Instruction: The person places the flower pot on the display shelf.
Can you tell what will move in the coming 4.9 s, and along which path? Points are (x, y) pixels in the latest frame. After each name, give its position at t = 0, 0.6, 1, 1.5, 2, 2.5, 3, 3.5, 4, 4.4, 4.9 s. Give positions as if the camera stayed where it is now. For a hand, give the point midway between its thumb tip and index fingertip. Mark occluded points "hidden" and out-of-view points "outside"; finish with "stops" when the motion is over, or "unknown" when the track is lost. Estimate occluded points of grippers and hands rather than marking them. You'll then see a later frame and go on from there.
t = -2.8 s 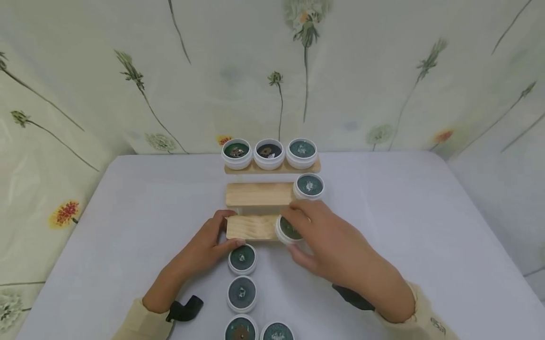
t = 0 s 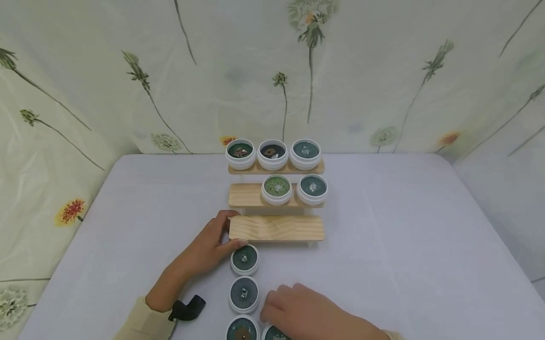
white pot with speckled teal top: (276, 334) (274, 336) (275, 336) (282, 308) (274, 252) (250, 215) (246, 200) (246, 192) stops
right hand: (277, 331) (274, 338) (275, 339) (284, 306) (277, 249) (258, 213) (254, 200) (253, 194) (235, 202) (223, 223) (234, 216)

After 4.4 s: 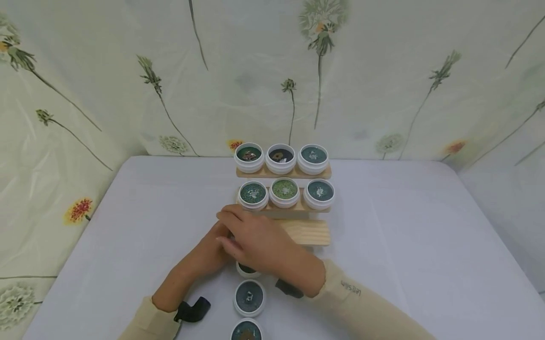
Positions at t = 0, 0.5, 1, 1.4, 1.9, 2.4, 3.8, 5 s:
white pot with dark green top: (250, 265) (250, 265) (250, 265) (250, 265) (250, 265) (249, 262) (256, 263) (269, 269)
right hand: (230, 225) (241, 218) (236, 240) (240, 292) (245, 290) (250, 278) (265, 266) (274, 271)

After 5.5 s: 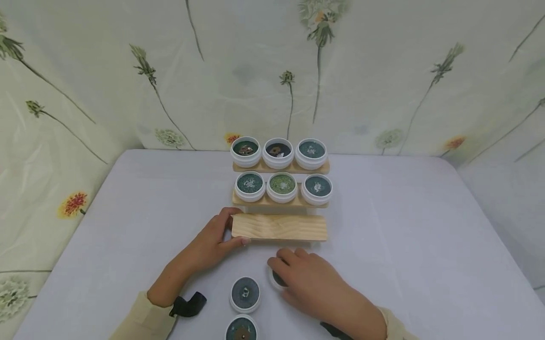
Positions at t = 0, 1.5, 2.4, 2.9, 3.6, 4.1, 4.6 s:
white pot with dark green top: (282, 274) (312, 228) (315, 225) stops
right hand: (289, 274) (314, 223) (322, 223) (322, 223) (314, 234) (269, 303) (262, 296)

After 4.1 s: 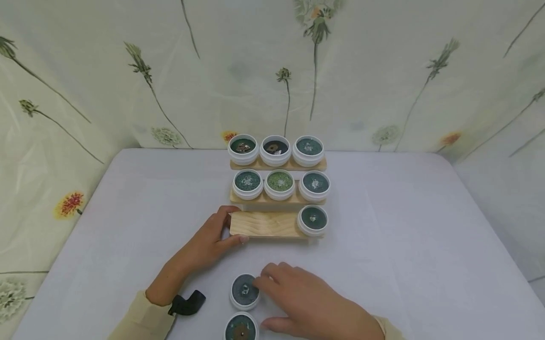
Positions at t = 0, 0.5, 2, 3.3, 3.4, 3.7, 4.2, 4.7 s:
white pot with grey-blue top: (244, 292) (244, 293) (270, 244) (281, 226) stops
right hand: (268, 300) (261, 293) (281, 242) (292, 228) (292, 228) (289, 230) (276, 244) (267, 258)

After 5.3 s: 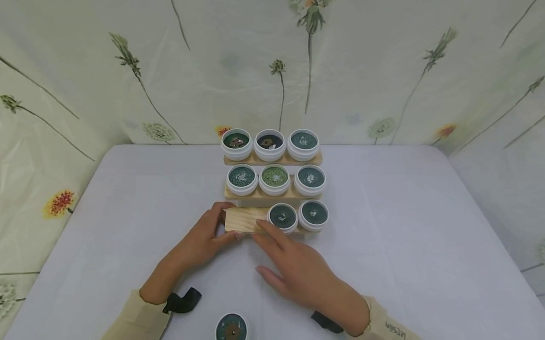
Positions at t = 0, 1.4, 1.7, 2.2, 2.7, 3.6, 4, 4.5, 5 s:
white pot with teal and brown top: (232, 330) (232, 330) (230, 330) (239, 312) (243, 246) (247, 219) (248, 217) (245, 215) (244, 214)
right hand: (267, 249) (238, 329) (235, 332) (245, 308) (250, 245) (252, 217) (254, 217) stops

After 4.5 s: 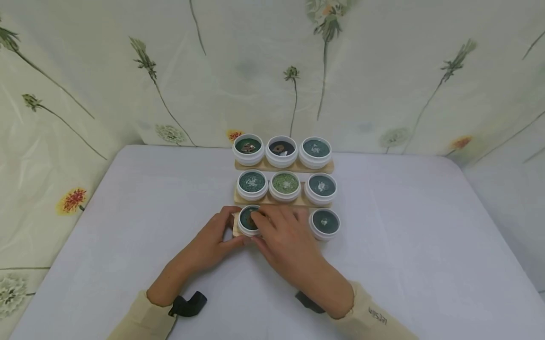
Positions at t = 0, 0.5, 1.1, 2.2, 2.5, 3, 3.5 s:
right hand: (264, 225) (266, 224) (266, 241) (263, 243) stops

